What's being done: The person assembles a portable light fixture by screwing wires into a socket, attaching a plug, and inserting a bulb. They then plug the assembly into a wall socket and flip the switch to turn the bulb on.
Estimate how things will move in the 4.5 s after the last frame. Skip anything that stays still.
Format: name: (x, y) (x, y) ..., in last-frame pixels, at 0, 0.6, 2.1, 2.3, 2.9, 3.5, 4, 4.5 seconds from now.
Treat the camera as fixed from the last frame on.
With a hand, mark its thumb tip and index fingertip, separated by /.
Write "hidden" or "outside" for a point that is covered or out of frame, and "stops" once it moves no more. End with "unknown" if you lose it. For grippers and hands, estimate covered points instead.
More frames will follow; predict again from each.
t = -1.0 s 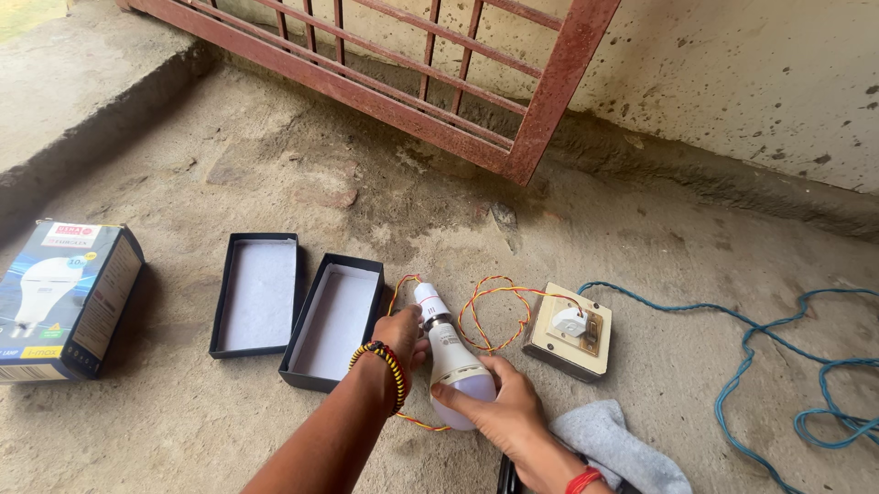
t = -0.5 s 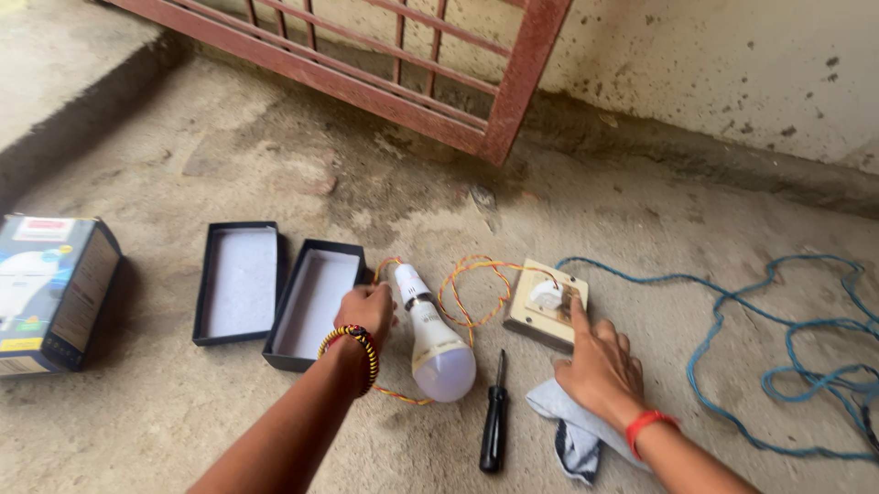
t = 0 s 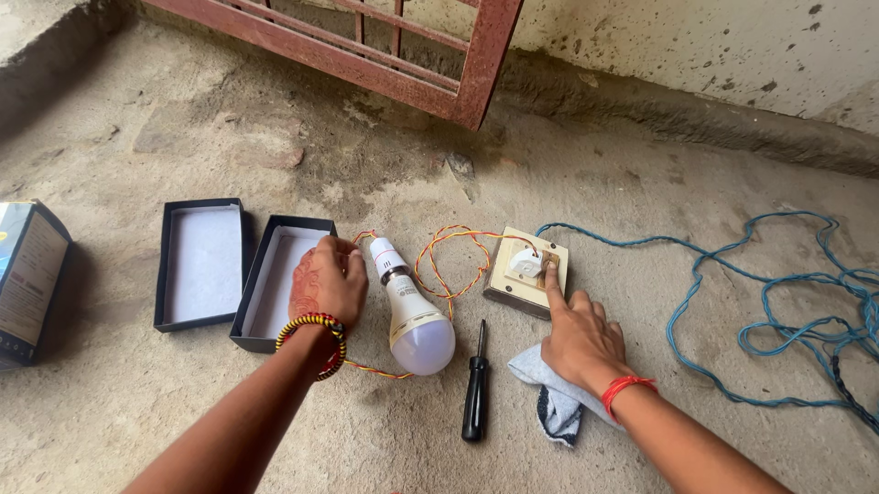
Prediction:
left hand: (359, 253)/(351, 255) (350, 259)/(341, 259) (324, 262)/(318, 263) (326, 265)/(319, 264) (342, 274)/(327, 263) (391, 296)/(369, 245) (362, 313)/(369, 269) (364, 307)/(355, 267)

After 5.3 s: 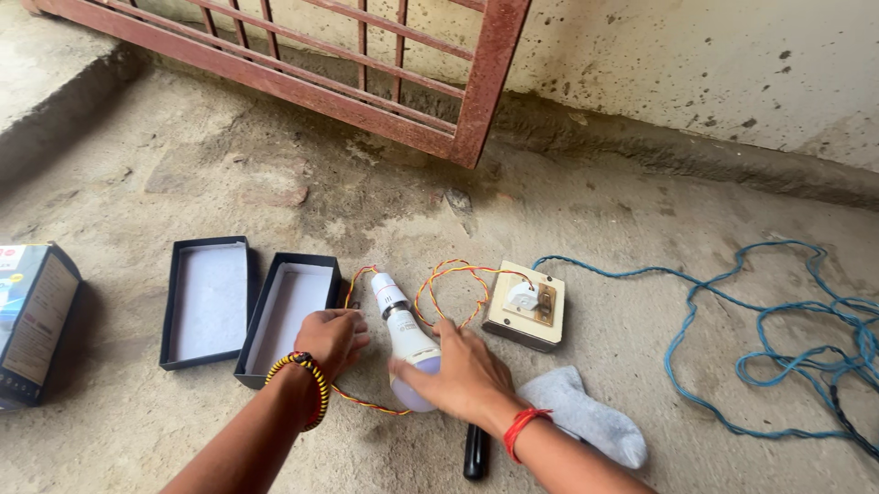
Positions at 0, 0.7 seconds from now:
white LED bulb: (413, 360) (444, 369)
left hand: (359, 313)/(361, 315) (378, 294)/(361, 305)
right hand: (396, 368)/(439, 334) (431, 367)/(457, 366)

